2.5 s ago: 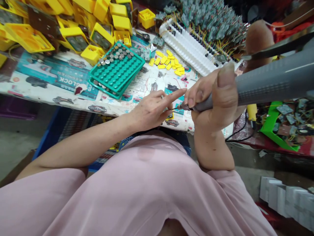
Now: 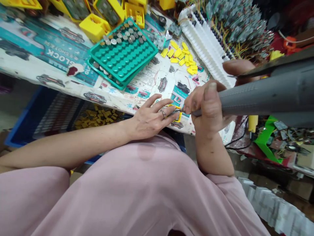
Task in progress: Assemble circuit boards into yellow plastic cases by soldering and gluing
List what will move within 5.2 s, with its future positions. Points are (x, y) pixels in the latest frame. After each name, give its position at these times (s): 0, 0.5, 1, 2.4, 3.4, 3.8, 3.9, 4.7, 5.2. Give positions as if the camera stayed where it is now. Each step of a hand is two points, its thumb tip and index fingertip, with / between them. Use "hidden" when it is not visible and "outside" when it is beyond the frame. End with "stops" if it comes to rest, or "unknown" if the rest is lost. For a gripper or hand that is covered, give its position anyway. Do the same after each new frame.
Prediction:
grey electric screwdriver: (291, 104) (299, 103) (286, 119) stops
yellow plastic case: (174, 114) (173, 112) (172, 112) (162, 109) hidden hidden hidden hidden hidden
yellow plastic case: (95, 27) (95, 27) (95, 27) (95, 27) (95, 27) (91, 13) outside (155, 103) (161, 108)
left hand: (166, 118)/(177, 115) (166, 118)/(179, 115) (161, 119)/(174, 116) (156, 106)/(172, 112) (76, 92)/(85, 77) (91, 29)/(94, 1) (88, 19)/outside (158, 112)/(164, 100) (158, 94)/(166, 112)

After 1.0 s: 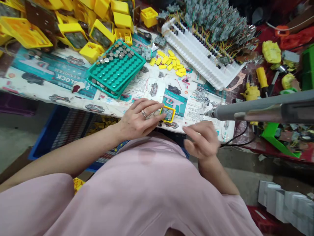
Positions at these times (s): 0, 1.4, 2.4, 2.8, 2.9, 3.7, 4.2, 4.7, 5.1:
yellow plastic case: (167, 114) (153, 114) hidden hidden hidden hidden hidden hidden hidden
yellow plastic case: (92, 52) (92, 52) (92, 52) (87, 42) (71, 25) (144, 107) (152, 111) stops
left hand: (156, 121)/(166, 117) (145, 109)/(164, 113) (77, 105)/(85, 93) (87, 54)/(88, 33) (83, 47)/(75, 18) (146, 113)/(153, 103) (147, 98)/(157, 114) stops

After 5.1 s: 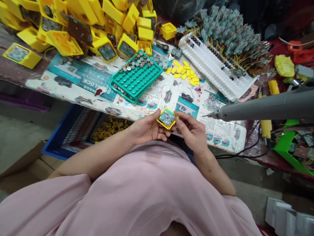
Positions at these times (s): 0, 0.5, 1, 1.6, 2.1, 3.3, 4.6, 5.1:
yellow plastic case: (167, 119) (168, 119) (168, 120) (160, 118) (153, 114) (144, 115) (102, 97) (102, 97)
left hand: (163, 107)/(173, 122) (165, 111)/(173, 120) (165, 112)/(174, 122) (161, 124)/(165, 103) (154, 122)/(156, 102) (144, 125)/(142, 93) (107, 105)/(104, 87) (108, 104)/(104, 84)
right hand: (176, 121)/(172, 114) (177, 121)/(172, 113) (177, 120)/(173, 114) (170, 123)/(167, 114) (158, 122)/(159, 106) (145, 123)/(150, 104) (127, 66)/(127, 69) (125, 71)/(125, 74)

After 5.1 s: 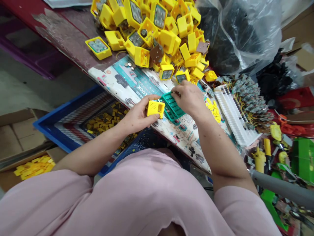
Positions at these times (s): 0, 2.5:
grey electric screwdriver: (285, 190) outside
yellow plastic case: (156, 109) (197, 145)
left hand: (161, 118)/(160, 99) (192, 148)/(206, 138)
right hand: (174, 93)/(171, 94) outside

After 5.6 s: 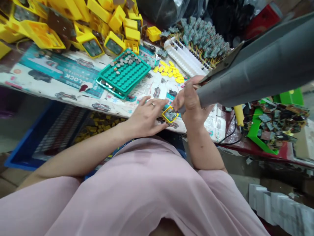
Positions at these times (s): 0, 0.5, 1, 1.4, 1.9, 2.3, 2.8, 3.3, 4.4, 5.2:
grey electric screwdriver: hidden (247, 73) (265, 82) (267, 80) (247, 96) (237, 105) stops
small grey-green circuit board: (170, 114) (172, 114) (173, 113) (173, 113) (173, 113) (174, 114) (173, 114) (165, 112) (151, 113) (150, 110)
left hand: (168, 121)/(169, 101) (171, 118)/(175, 107) (175, 106)/(172, 108) (180, 105)/(176, 104) (174, 95)/(174, 95) (170, 116)/(172, 111) (170, 116)/(169, 109) (167, 113)/(165, 109) (155, 113)/(154, 110) (153, 107)/(152, 104)

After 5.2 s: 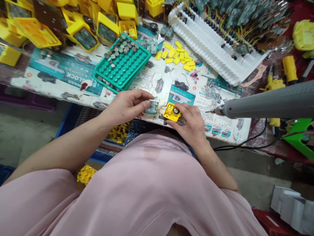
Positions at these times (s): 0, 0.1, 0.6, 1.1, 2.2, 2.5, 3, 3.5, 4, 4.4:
small round speaker: (176, 111) (177, 111) hidden hidden (168, 88) (167, 88) (165, 87) (165, 95) stops
left hand: (153, 104)/(154, 100) (151, 104)/(154, 102) (175, 109)/(175, 108) (174, 110)/(174, 109) (166, 87)/(170, 78) (164, 85)/(168, 78) (163, 85)/(167, 79) (158, 89)/(164, 82) (153, 112)/(156, 100) (150, 112)/(153, 90)
right hand: (167, 121)/(172, 104) (167, 121)/(173, 103) (170, 120)/(186, 94) (171, 118)/(185, 93) (172, 118)/(176, 104) stops

